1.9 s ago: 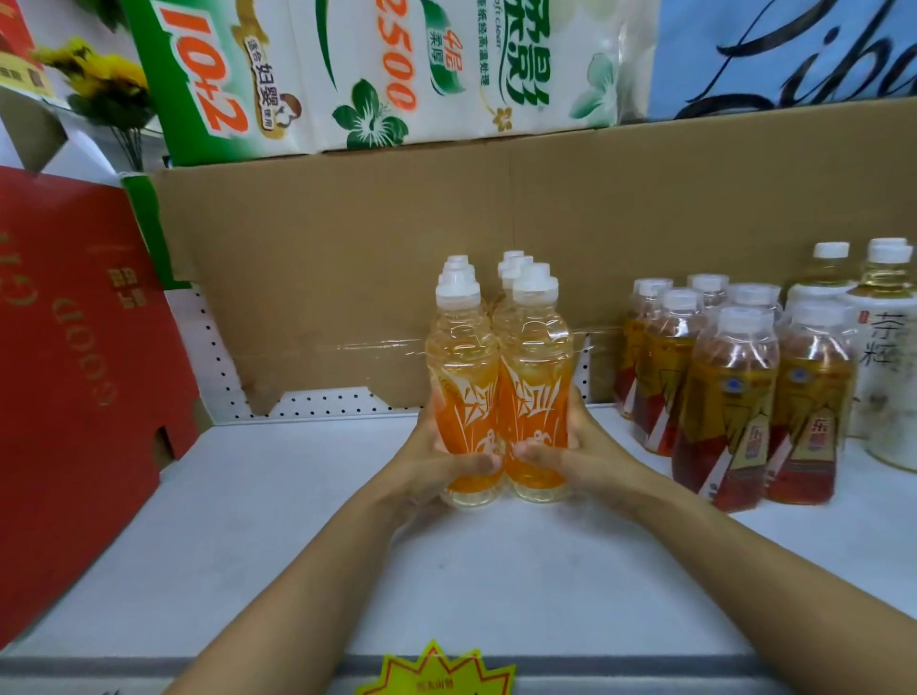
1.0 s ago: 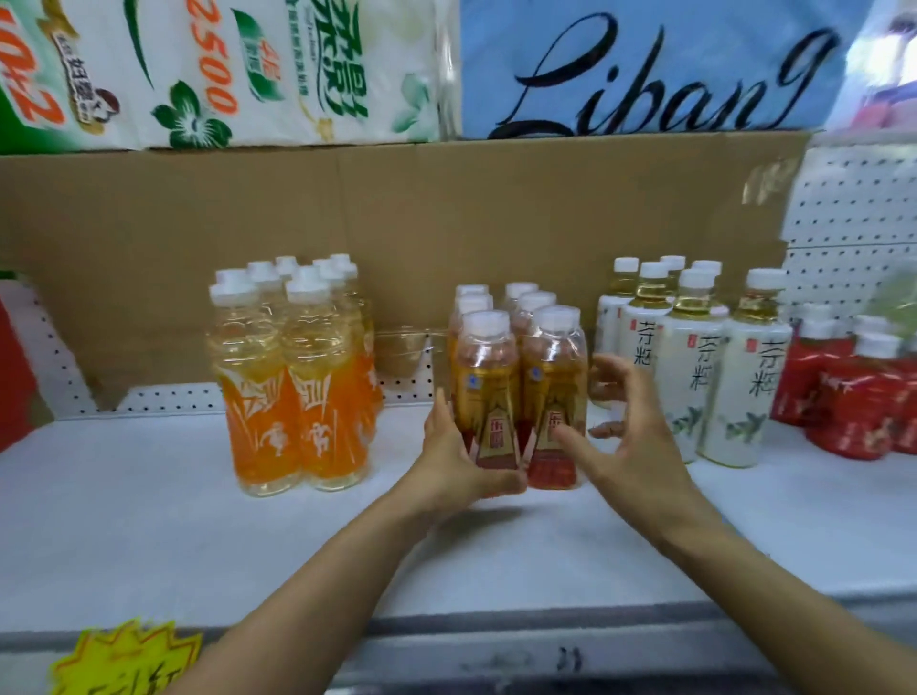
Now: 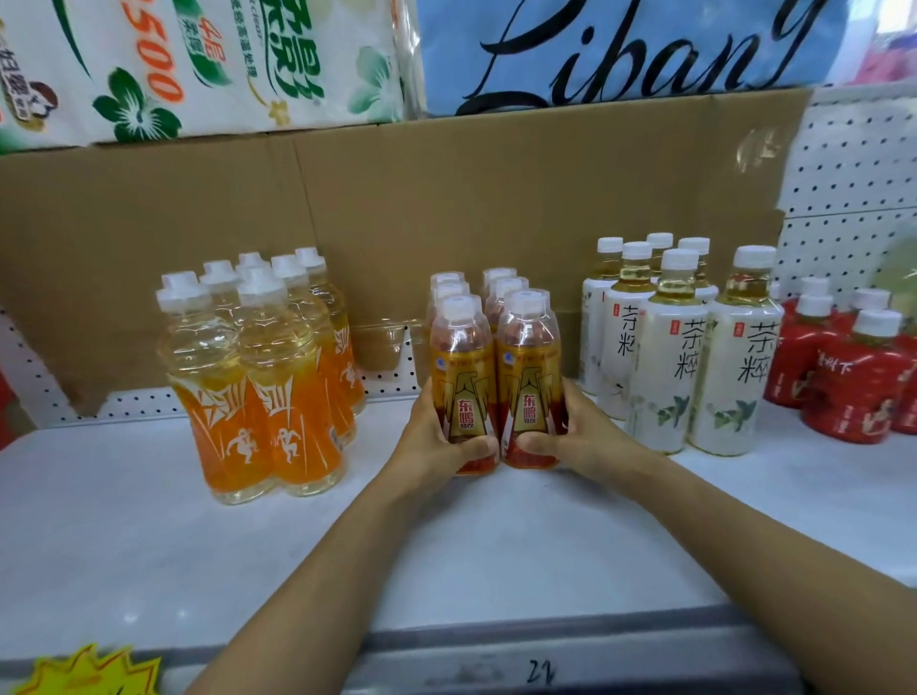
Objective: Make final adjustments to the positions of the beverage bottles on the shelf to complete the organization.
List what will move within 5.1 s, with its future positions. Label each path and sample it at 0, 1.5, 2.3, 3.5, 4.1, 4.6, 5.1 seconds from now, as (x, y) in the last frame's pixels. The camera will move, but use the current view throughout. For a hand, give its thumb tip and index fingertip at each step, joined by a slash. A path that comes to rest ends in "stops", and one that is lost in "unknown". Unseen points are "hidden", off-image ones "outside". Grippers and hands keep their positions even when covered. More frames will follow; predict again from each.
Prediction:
amber energy drink bottle: (529, 381) (504, 384) stops
white-label tea bottle: (666, 355) (641, 358) (655, 353) stops
white-label tea bottle: (738, 355) (719, 350) (700, 352) stops
small red juice bottle: (857, 380) (857, 380) (857, 380) (876, 379) stops
left hand: (501, 445)/(466, 380) (689, 423)/(640, 352) (828, 361)/(826, 284) outside/(816, 352) outside/(839, 353) outside/(903, 283) outside
right hand: (514, 445)/(527, 381) (714, 400)/(701, 338) (810, 399)/(787, 359) outside/(901, 355) outside outside outside

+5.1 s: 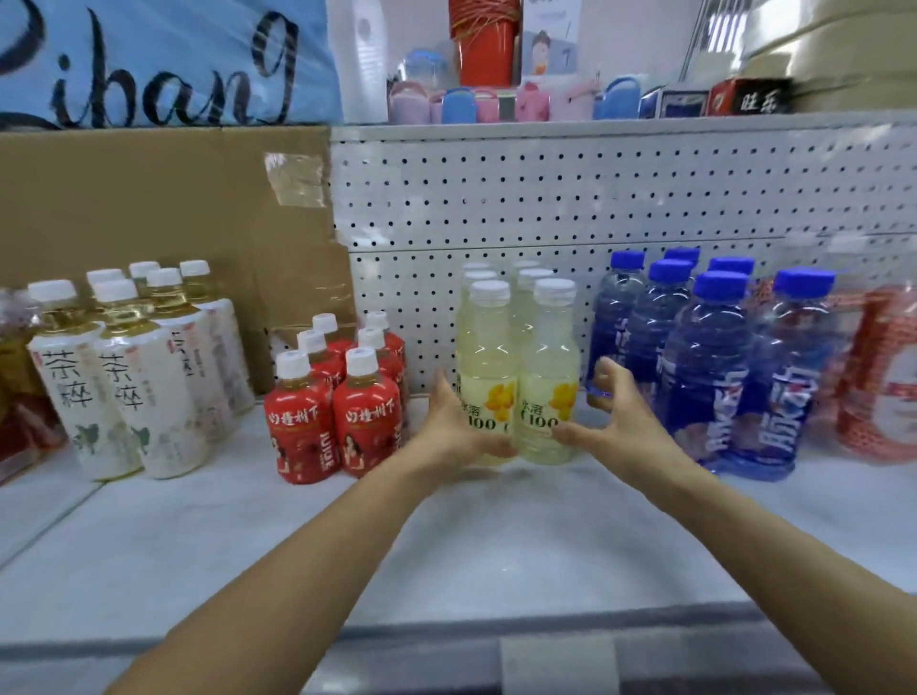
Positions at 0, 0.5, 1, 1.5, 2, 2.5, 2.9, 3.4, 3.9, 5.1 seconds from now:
blue sports drink bottle: (704, 375) (704, 375) (704, 375) (704, 375) (704, 375) (674, 372) (674, 371) (681, 370) (698, 370) (698, 370)
blue sports drink bottle: (782, 377) (782, 377) (782, 377) (782, 377) (782, 377) (759, 370) stops
pink lychee soda bottle: (888, 365) (888, 365) (888, 365) (888, 365) (888, 365) (888, 365) (888, 365) (888, 365) (888, 365) (858, 350)
left hand: (522, 451)/(451, 372) (513, 445)/(489, 387) (509, 444)/(484, 399) (509, 443)/(478, 398) (712, 449)/(617, 371) (710, 444)/(672, 377) (707, 434)/(663, 383) (716, 427)/(671, 373) outside/(869, 349) outside/(848, 357)
right hand: (548, 430)/(593, 357) (521, 437)/(531, 365) (533, 435)/(544, 392) (522, 439)/(541, 399) (728, 437)/(729, 419) (748, 417)/(749, 359) (747, 414)/(752, 372) (753, 421)/(749, 379) outside outside/(907, 353)

